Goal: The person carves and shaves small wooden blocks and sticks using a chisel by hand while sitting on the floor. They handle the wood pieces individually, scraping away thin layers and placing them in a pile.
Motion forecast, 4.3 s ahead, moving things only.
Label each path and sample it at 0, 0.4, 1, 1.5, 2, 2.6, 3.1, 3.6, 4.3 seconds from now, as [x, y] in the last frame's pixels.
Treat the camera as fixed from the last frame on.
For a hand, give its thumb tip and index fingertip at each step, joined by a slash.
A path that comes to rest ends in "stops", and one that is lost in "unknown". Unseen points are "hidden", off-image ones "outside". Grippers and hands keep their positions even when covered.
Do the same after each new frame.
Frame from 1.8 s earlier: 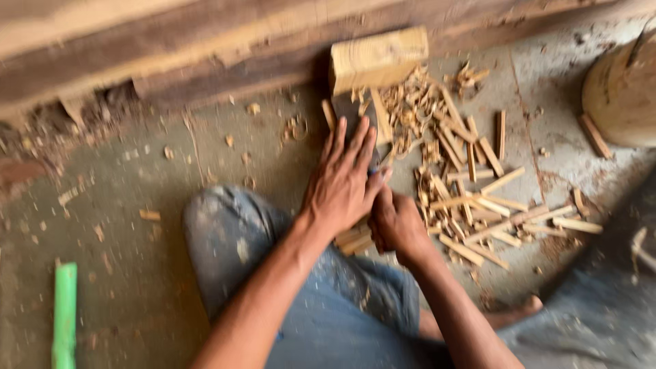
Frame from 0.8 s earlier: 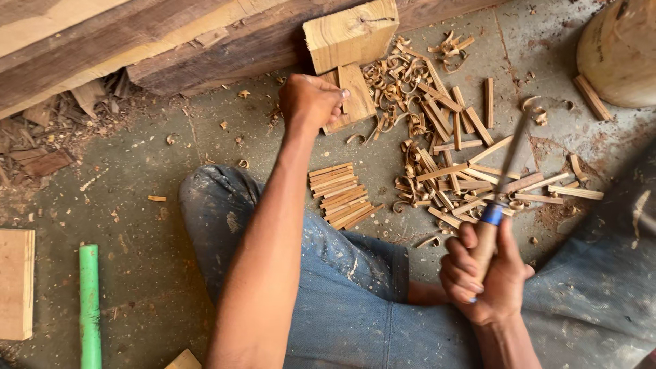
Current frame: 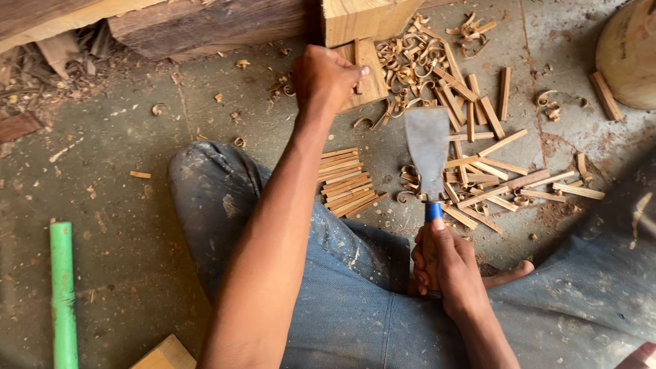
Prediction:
wide-blade chisel with wooden handle and blue collar: [433, 197] [399, 192] [418, 195] [415, 193] [393, 188] [368, 172] [379, 128] [441, 200] [406, 195]
left hand: [356, 69]/[350, 76] [336, 93]/[333, 96] [362, 71]/[355, 68] [351, 76]/[346, 70] [352, 74]/[344, 75] [342, 50]/[338, 61] [289, 106]/[290, 104] [365, 77]/[354, 70] [348, 70]/[339, 82]
right hand: [438, 220]/[418, 243] [404, 216]/[394, 242] [424, 220]/[409, 244] [420, 219]/[405, 242] [398, 212]/[386, 239] [374, 188]/[367, 224] [387, 148]/[380, 180] [448, 224]/[422, 244] [414, 219]/[401, 245]

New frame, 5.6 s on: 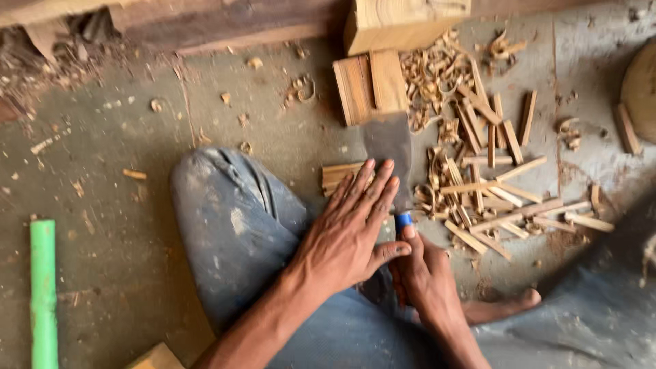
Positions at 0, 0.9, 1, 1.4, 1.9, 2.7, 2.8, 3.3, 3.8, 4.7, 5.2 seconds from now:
wide-blade chisel with wooden handle and blue collar: [402, 205] [562, 259] [577, 262] [565, 255] [565, 254] [563, 257] [562, 256] [564, 256] [562, 257] [565, 260] [555, 252]
thin wooden stick: [373, 80] [376, 82] [372, 108] [362, 162] [348, 151] [339, 164] [338, 165] [344, 166] stops
thin wooden stick: hidden hidden hidden hidden hidden hidden hidden hidden [480, 186] [449, 220] [359, 79]
left hand: [409, 249]/[388, 175] [382, 84]/[374, 75] [369, 111]/[364, 93] [358, 161]/[367, 148] [344, 157]/[349, 139] [328, 173]/[335, 156] [328, 174]/[333, 157] [355, 171]/[354, 152] [458, 190]/[466, 169] [438, 214]/[436, 193] [362, 84]/[351, 86]
right hand: [410, 225]/[396, 261] [563, 289]/[516, 293] [578, 289]/[529, 293] [569, 282]/[522, 286] [568, 280]/[524, 286] [568, 282]/[522, 288] [568, 280]/[521, 287] [564, 282]/[521, 288] [562, 280]/[522, 286] [566, 283]/[525, 287] [553, 276]/[515, 280]

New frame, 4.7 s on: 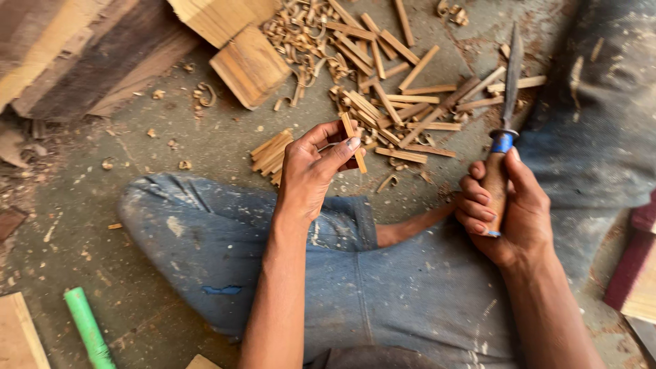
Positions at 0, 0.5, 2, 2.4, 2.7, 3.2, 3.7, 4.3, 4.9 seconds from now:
wide-blade chisel with wooden handle and blue collar: [505, 129] [501, 128] [343, 166] [342, 157] [384, 147] [370, 149] [345, 153] [307, 152] [311, 155]
thin wooden stick: [353, 141] [244, 62] [235, 61] [231, 54] [262, 49] [260, 58] [255, 54] [231, 51] [231, 51]
left hand: [354, 143]/[354, 126] [259, 66]/[252, 72] [263, 122]/[250, 103] [267, 68]/[254, 73] [277, 64]/[270, 55] [273, 68]/[266, 61] [260, 43]/[259, 54] [294, 165]/[286, 127] [290, 161]/[284, 125]
right hand: [517, 151]/[481, 175] [510, 152]/[477, 173] [352, 190]/[352, 210] [349, 180]/[349, 203] [389, 173]/[380, 193] [376, 178]/[373, 197] [348, 186]/[349, 187] [316, 168]/[322, 194] [323, 170]/[330, 205]

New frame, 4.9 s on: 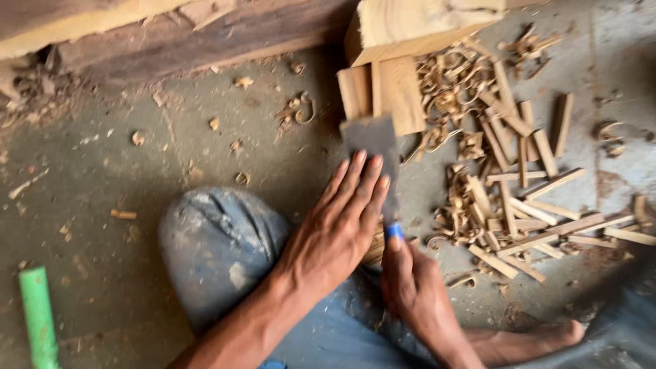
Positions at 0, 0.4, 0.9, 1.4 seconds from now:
wide-blade chisel with wooden handle and blue collar: [391, 217] [386, 186] [390, 189] [396, 190]
left hand: [366, 217]/[377, 176] [363, 181]/[376, 142] [373, 197]/[384, 155] [387, 193]/[394, 148]
right hand: [397, 237]/[387, 274] [392, 206]/[386, 246] [395, 211]/[388, 250] [400, 211]/[392, 244]

